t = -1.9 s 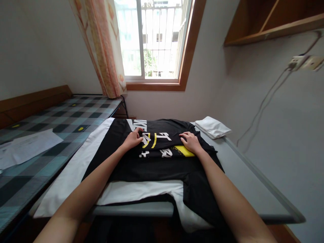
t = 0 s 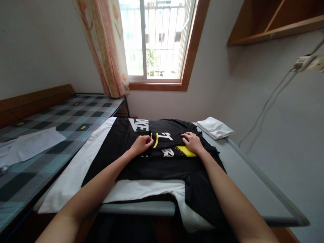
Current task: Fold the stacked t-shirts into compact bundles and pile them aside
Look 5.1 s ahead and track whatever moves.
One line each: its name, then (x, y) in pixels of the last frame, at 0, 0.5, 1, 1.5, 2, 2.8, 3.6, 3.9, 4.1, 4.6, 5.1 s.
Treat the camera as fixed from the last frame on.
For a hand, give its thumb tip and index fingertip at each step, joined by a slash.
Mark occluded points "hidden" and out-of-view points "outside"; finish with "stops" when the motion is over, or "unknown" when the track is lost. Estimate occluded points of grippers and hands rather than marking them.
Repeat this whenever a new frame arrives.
left hand: (154, 141)/(152, 144) (149, 143)/(150, 136) (150, 144)/(151, 135) (148, 142)/(153, 145) (151, 141)/(153, 142) stops
right hand: (183, 138)/(181, 136) (183, 138)/(181, 136) (195, 134)/(200, 132) (200, 136)/(201, 137) (197, 136)/(200, 136) (197, 134)/(199, 134) (197, 134)/(201, 136) (198, 138)/(203, 139) unknown

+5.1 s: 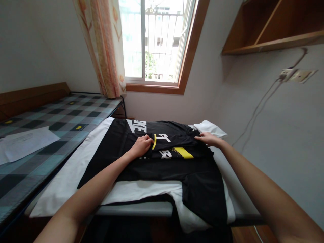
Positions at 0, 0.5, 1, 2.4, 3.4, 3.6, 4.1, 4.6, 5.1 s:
black t-shirt with yellow and white print: (167, 145) (167, 145) (167, 145) (160, 147) (161, 147) (161, 147) (158, 147) (156, 146) (155, 146)
left hand: (150, 143)/(153, 144) (150, 143)/(153, 144) (150, 143)/(153, 144) (150, 143)/(152, 143) (159, 151)/(160, 153) (158, 148)/(161, 143) (159, 151)/(162, 141) (147, 143)/(147, 135) (141, 135)/(139, 133)
right hand: (194, 139)/(197, 139) (196, 141)/(196, 140) (187, 134)/(188, 132) (152, 141)/(152, 136) (179, 156)/(175, 155) (170, 144)/(168, 145) (159, 145)/(160, 137) (167, 140)/(169, 135) (173, 136)/(176, 134)

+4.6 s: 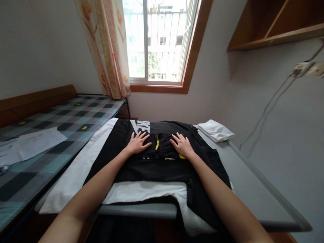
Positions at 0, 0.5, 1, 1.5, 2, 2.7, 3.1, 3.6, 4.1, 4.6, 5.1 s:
black t-shirt with yellow and white print: (159, 146) (158, 146) (158, 146) (158, 145) (163, 143) (151, 144) (150, 143) (148, 144) (148, 143) (142, 127) (153, 133)
left hand: (151, 144)/(150, 136) (144, 136)/(142, 133) (135, 135)/(131, 139) (137, 141)/(136, 134) (146, 136)/(142, 133) (141, 137)/(140, 132) (145, 136)/(141, 141) (143, 136)/(139, 138) (143, 137)/(142, 134) (139, 119)/(141, 107) (151, 144)/(157, 140)
right hand: (171, 140)/(172, 135) (177, 136)/(179, 134) (177, 138)/(181, 143) (176, 138)/(180, 142) (182, 134)/(184, 130) (148, 134)/(147, 132) (155, 134)/(155, 131) (153, 140)/(153, 133) (158, 135)/(158, 130) (163, 133)/(167, 126) (167, 136)/(167, 131)

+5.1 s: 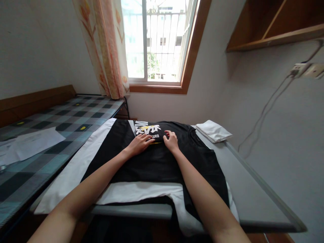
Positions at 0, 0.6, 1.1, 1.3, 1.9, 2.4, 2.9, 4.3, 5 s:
black t-shirt with yellow and white print: (151, 134) (148, 134) (148, 134) (148, 134) (148, 134) (148, 133) (147, 135) (151, 140) (199, 131)
left hand: (148, 144)/(154, 141) (139, 143)/(141, 140) (139, 144)/(140, 142) (139, 144)/(141, 143) (135, 138)/(128, 143) (135, 139)/(130, 144) (139, 136)/(139, 135) (149, 147)/(152, 145) (144, 137)/(144, 141)
right hand: (165, 136)/(164, 132) (159, 138)/(162, 140) (162, 138)/(163, 141) (160, 138)/(159, 136) (149, 144)/(148, 139) (148, 140)/(146, 138) (146, 143)/(145, 141) (161, 131)/(155, 138) (205, 125)/(202, 126)

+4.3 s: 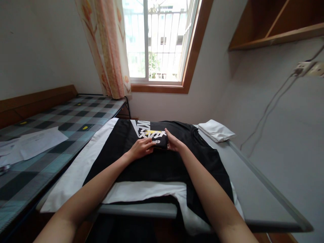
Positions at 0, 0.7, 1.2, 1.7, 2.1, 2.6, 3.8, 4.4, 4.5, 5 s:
black t-shirt with yellow and white print: (154, 140) (202, 130) (215, 127) stops
stack of flat black and white t-shirts: (155, 163) (155, 163) (155, 163) (155, 163) (155, 163) (155, 163) (155, 161) (155, 155) (154, 153) (155, 146)
left hand: (152, 147)/(156, 145) (147, 137)/(147, 141) (147, 137)/(148, 142) (148, 138)/(148, 142) (145, 140)/(146, 139) (141, 141)/(138, 134) (130, 137)/(125, 132) (131, 133)/(126, 129) (131, 132)/(127, 128) (132, 127)/(128, 124)
right hand: (164, 130)/(157, 137) (208, 125)/(205, 125) (223, 127)/(218, 124) unknown

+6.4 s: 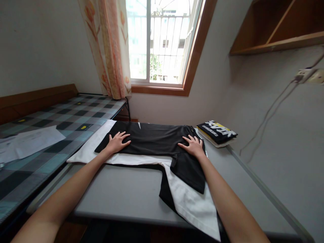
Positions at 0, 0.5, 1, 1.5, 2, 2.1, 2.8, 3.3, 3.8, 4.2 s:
left hand: (130, 141)/(130, 135) (128, 142)/(129, 136) (127, 144)/(129, 137) (117, 139)/(115, 135) (120, 140)/(120, 137) (122, 142)/(122, 138) stops
right hand: (179, 144)/(183, 137) (179, 144)/(185, 137) (180, 146)/(185, 139) (190, 142)/(192, 138) (198, 144)/(200, 141) (198, 145)/(201, 141) (198, 145)/(200, 141) (198, 145)/(201, 141) (204, 144)/(204, 143) (199, 145)/(198, 146)

